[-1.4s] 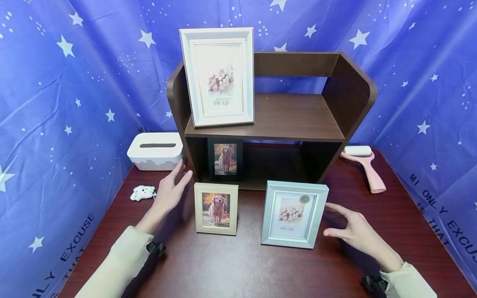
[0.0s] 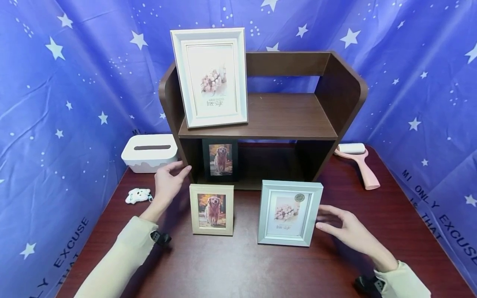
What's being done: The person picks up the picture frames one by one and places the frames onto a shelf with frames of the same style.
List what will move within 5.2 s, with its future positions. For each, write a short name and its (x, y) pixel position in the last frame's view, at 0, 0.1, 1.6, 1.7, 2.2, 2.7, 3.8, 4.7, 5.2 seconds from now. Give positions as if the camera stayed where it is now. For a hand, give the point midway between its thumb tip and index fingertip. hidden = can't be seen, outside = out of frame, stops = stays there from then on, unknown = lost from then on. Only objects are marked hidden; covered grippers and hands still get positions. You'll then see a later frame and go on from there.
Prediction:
large pale blue-gray picture frame with flower print: (289, 213) (289, 213) (289, 213) (289, 213) (287, 211) (292, 203) (309, 149) (315, 82) (306, 72)
right hand: (320, 217) (319, 217) (315, 213) (315, 214) (314, 210) (321, 203) (346, 147) (355, 84) (340, 71)

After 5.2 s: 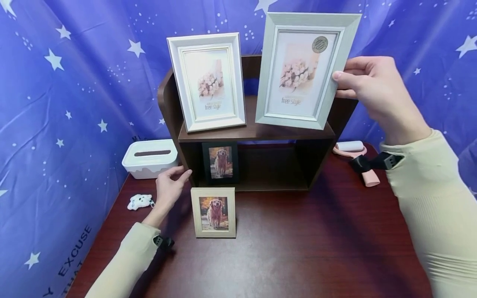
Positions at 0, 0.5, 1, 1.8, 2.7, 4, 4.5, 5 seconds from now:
large pale blue-gray picture frame with flower print: (301, 73) (292, 79) (290, 80) stops
right hand: (334, 71) (323, 76) (322, 76) (322, 76) (322, 74) (322, 74) (321, 73) (325, 68)

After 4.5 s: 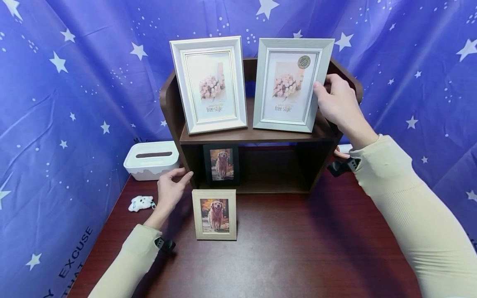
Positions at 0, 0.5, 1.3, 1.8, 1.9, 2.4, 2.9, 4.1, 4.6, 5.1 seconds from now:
right hand: (321, 76) (326, 71) (339, 66) (349, 75) (349, 79) (350, 116) (344, 145) (326, 163) stops

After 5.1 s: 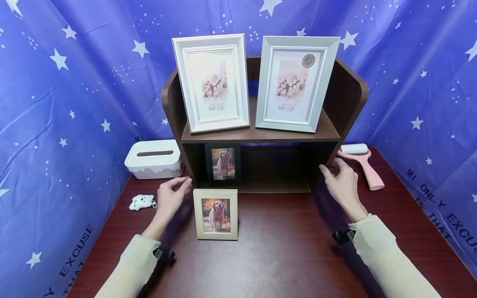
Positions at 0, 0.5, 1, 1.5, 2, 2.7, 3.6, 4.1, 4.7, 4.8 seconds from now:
small beige picture frame with dog photo: (216, 214) (216, 214) (216, 214) (216, 215) (217, 214) (235, 204) (262, 178) (272, 172) (274, 168) (275, 168)
left hand: (193, 179) (193, 191) (197, 208) (202, 217) (202, 216) (220, 204) (246, 178) (257, 171) (261, 167) (262, 167)

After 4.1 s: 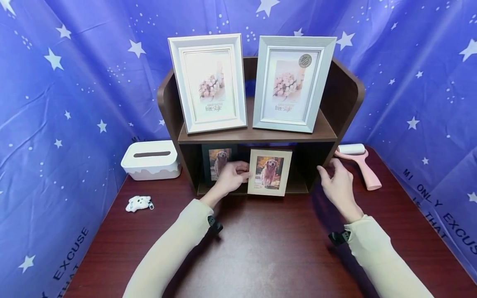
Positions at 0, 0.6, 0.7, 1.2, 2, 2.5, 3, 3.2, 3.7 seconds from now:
left hand: (255, 172) (258, 168) stops

